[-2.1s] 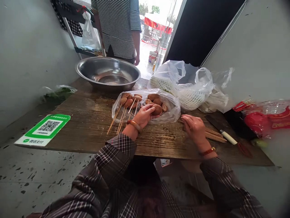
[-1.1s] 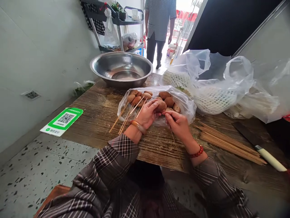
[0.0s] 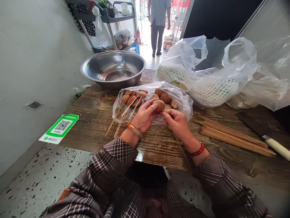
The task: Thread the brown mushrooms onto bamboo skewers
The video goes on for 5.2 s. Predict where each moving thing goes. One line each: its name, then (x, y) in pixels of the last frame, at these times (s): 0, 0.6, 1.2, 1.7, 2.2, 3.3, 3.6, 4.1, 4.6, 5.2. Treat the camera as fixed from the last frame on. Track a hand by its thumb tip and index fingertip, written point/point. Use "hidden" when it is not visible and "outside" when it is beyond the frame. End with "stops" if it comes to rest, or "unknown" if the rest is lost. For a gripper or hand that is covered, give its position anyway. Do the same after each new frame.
large brown mushroom: (159, 106) (160, 106) (152, 102) (154, 106) (157, 108) (155, 107) (159, 108) (159, 105) (157, 105) (157, 104)
bamboo skewer: (178, 140) (177, 140) (170, 126) (172, 126) (173, 129) (172, 131) (176, 136) (173, 130) (169, 130) (165, 131)
left hand: (159, 104)/(160, 100) (160, 104)/(160, 101) (152, 98)/(151, 95) (157, 102)/(156, 98) (160, 106)/(160, 101) (157, 102)/(158, 103) (161, 104)/(162, 104) (161, 101)/(163, 101) (157, 100)/(160, 101) (157, 99)/(159, 101)
right hand: (161, 112)/(161, 117) (162, 112)/(163, 118) (161, 115)/(157, 116) (163, 116)/(159, 116) (164, 115)/(161, 119) (161, 117)/(158, 121) (162, 114)/(161, 119) (163, 112)/(161, 113) (222, 125)/(218, 125) (209, 117)/(207, 115)

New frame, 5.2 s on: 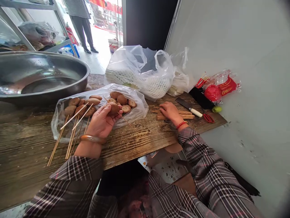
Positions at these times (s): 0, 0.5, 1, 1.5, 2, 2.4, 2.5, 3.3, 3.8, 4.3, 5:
large brown mushroom: (113, 110) (111, 112) (111, 112) (110, 113) (109, 112) (112, 112) (112, 112) (113, 111) (115, 112) (115, 112) (105, 110)
bamboo skewer: (128, 131) (132, 135) (132, 134) (134, 134) (132, 129) (136, 130) (136, 129) (138, 129) (138, 133) (143, 127) (130, 125)
bamboo skewer: hidden hidden (167, 111) (136, 138) (143, 133) (139, 140) (139, 139) (141, 142) (139, 147) (144, 139) (129, 129)
left hand: (112, 105)/(115, 106) (112, 107)/(114, 108) (111, 108)/(113, 108) (108, 107)/(112, 108) (102, 108)/(106, 107) (108, 108)/(113, 107) (109, 108)/(113, 107) (110, 107)/(113, 106) (115, 108)/(118, 107) (113, 108)/(115, 106) (103, 105)/(104, 105)
right hand: (160, 108)/(159, 108) (158, 109)/(158, 110) (160, 97)/(159, 96) (122, 123)/(118, 123) (124, 113)/(121, 114) (117, 124)/(114, 126) (118, 122)/(115, 124) (118, 122)/(119, 120) (117, 121)/(127, 118) (118, 118)/(123, 115) (121, 124)/(120, 121)

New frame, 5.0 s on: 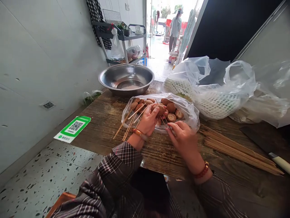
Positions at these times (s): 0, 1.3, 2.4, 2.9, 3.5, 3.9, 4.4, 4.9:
large brown mushroom: (159, 111) (164, 116) (161, 113) (165, 118) (164, 118) (163, 118) (163, 115) (170, 114)
bamboo skewer: (174, 134) (174, 137) (175, 135) (177, 137) (175, 138) (176, 138) (177, 133) (180, 136)
left hand: (161, 106)/(159, 106) (165, 110)/(166, 111) (162, 107)/(163, 108) (166, 111)/(168, 111) (163, 108)/(167, 111) (163, 108)/(167, 111) (166, 111)/(164, 107) (160, 106)/(161, 107)
right hand: (167, 128)/(167, 125) (167, 130)/(166, 136) (167, 129)/(164, 129) (167, 128)/(166, 131) (167, 129)/(164, 126) (167, 129)/(163, 124) (175, 125)/(171, 121) (172, 123)/(170, 123)

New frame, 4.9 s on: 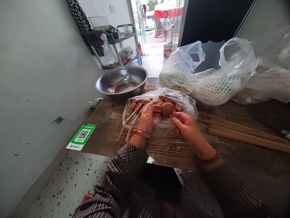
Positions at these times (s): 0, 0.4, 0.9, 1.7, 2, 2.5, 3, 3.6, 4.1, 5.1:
large brown mushroom: (167, 109) (171, 107) (172, 106) (160, 118) (159, 120) (160, 120) (160, 120) (161, 120) (161, 119) (157, 117)
bamboo skewer: (180, 129) (184, 130) (186, 129) (174, 131) (172, 133) (173, 133) (173, 133) (174, 133) (174, 133) (171, 136)
bamboo skewer: (179, 131) (183, 132) (184, 131) (172, 133) (171, 135) (172, 135) (172, 135) (173, 135) (172, 135) (169, 138)
small brown mushroom: (157, 119) (158, 117) (160, 114) (148, 107) (145, 107) (145, 107) (148, 107) (152, 108) (154, 109) (150, 108)
left hand: (155, 103)/(158, 103) (156, 112)/(155, 109) (160, 114)/(160, 111) (146, 101)/(148, 101) (143, 102)/(145, 101) (145, 102)/(146, 100) (149, 100)/(149, 101) (153, 102)/(153, 102) (156, 103)/(157, 104) (147, 100)/(156, 102)
right hand: (169, 117)/(169, 118) (173, 114)/(172, 115) (174, 114)/(172, 114) (165, 126)/(165, 126) (164, 129)/(163, 127) (166, 128)/(163, 128) (165, 128)/(164, 131) (162, 125)/(164, 131) (163, 124)/(165, 130) (159, 128)/(160, 130)

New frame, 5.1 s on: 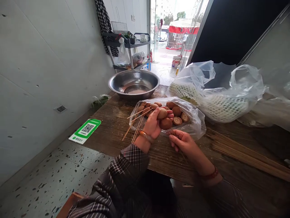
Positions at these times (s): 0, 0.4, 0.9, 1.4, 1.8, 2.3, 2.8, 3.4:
bamboo skewer: (178, 144) (179, 137) (178, 138) (177, 146) stops
bamboo skewer: (176, 146) (178, 139) (177, 140) (175, 148) stops
left hand: (160, 106)/(167, 108) (152, 103)/(164, 105) (152, 103)/(166, 105) (157, 106)/(164, 107) (156, 105)/(164, 110) (155, 106)/(165, 110) (163, 107)/(165, 109) (166, 112)/(165, 112)
right hand: (167, 135)/(166, 137) (175, 134)/(171, 124) (174, 135)/(169, 128) (169, 136)/(165, 139) (170, 135)/(168, 141) (169, 133)/(167, 140) stops

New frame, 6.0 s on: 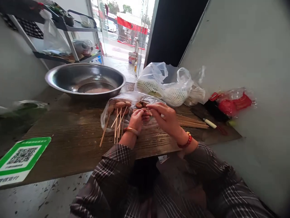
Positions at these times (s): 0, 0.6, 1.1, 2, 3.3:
light brown mushroom: hidden hidden hidden (137, 112) (145, 109)
right hand: (150, 110)/(144, 108) (178, 113)/(176, 112) (175, 114)/(175, 116) (151, 113)/(147, 114) (153, 112)/(147, 112)

